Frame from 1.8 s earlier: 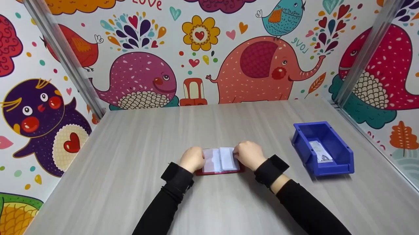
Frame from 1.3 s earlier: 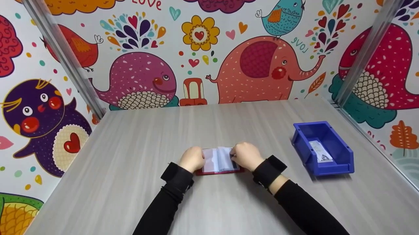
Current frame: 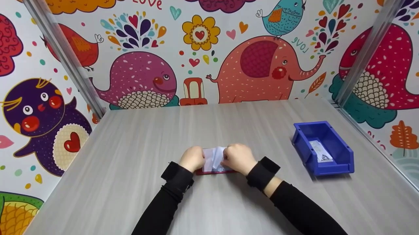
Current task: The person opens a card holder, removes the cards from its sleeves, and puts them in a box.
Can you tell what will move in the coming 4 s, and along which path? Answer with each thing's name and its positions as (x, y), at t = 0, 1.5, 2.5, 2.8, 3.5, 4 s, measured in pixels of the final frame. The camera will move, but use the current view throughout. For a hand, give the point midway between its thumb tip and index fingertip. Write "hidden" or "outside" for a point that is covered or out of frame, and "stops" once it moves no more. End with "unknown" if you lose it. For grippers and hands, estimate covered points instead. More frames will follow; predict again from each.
right hand: (224, 165) (220, 167) (219, 166) (220, 167) (221, 159) (231, 154)

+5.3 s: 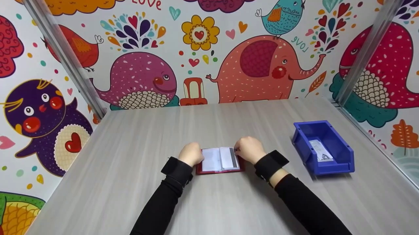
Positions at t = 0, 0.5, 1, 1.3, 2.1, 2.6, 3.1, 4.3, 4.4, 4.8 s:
white card with black stripe: (228, 158) (228, 158) (228, 158) (228, 158) (228, 158) (228, 158) (228, 157) (222, 157) (220, 157) (218, 156)
left hand: (198, 159) (199, 159) (210, 157) (213, 160) (216, 162) (220, 162) (220, 162) (213, 162) (211, 162) (207, 160)

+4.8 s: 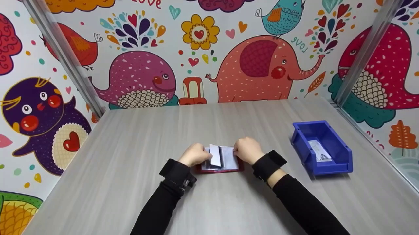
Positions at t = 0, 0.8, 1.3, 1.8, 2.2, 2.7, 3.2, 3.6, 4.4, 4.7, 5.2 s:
white card with black stripe: (217, 155) (213, 145) (216, 142) (221, 143) (223, 144) (224, 144) (228, 142) (242, 137) (277, 128) (293, 128) (315, 132)
left hand: (206, 160) (202, 152) (205, 151) (212, 152) (215, 153) (213, 153) (213, 153) (201, 157) (198, 161) stops
right hand: (235, 156) (235, 156) (238, 150) (231, 146) (230, 150) (231, 150) (236, 148) (248, 142) (284, 133) (301, 133) (323, 138)

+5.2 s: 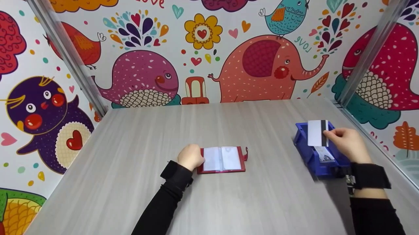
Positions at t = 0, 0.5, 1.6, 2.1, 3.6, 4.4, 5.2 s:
white card with black stripe: (318, 133) (325, 137) (323, 152) stops
right hand: (326, 139) (334, 141) (330, 139) (306, 134) (244, 147) (237, 152) (236, 154)

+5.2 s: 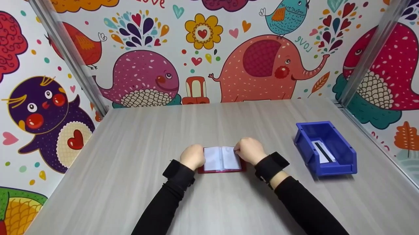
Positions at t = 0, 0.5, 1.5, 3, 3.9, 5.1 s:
right hand: (236, 154) (235, 155) (227, 160) (220, 162) (221, 163) (228, 153)

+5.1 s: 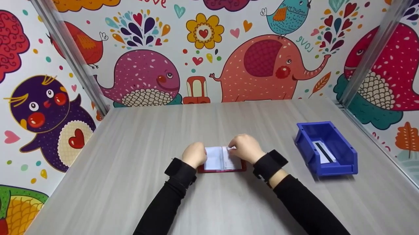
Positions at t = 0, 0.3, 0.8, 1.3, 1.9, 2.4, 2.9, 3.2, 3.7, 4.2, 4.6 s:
left hand: (203, 159) (203, 159) (203, 159) (203, 160) (203, 160) (212, 158) (217, 159) (218, 160) (221, 161) stops
right hand: (229, 152) (235, 149) (237, 150) (237, 152) stops

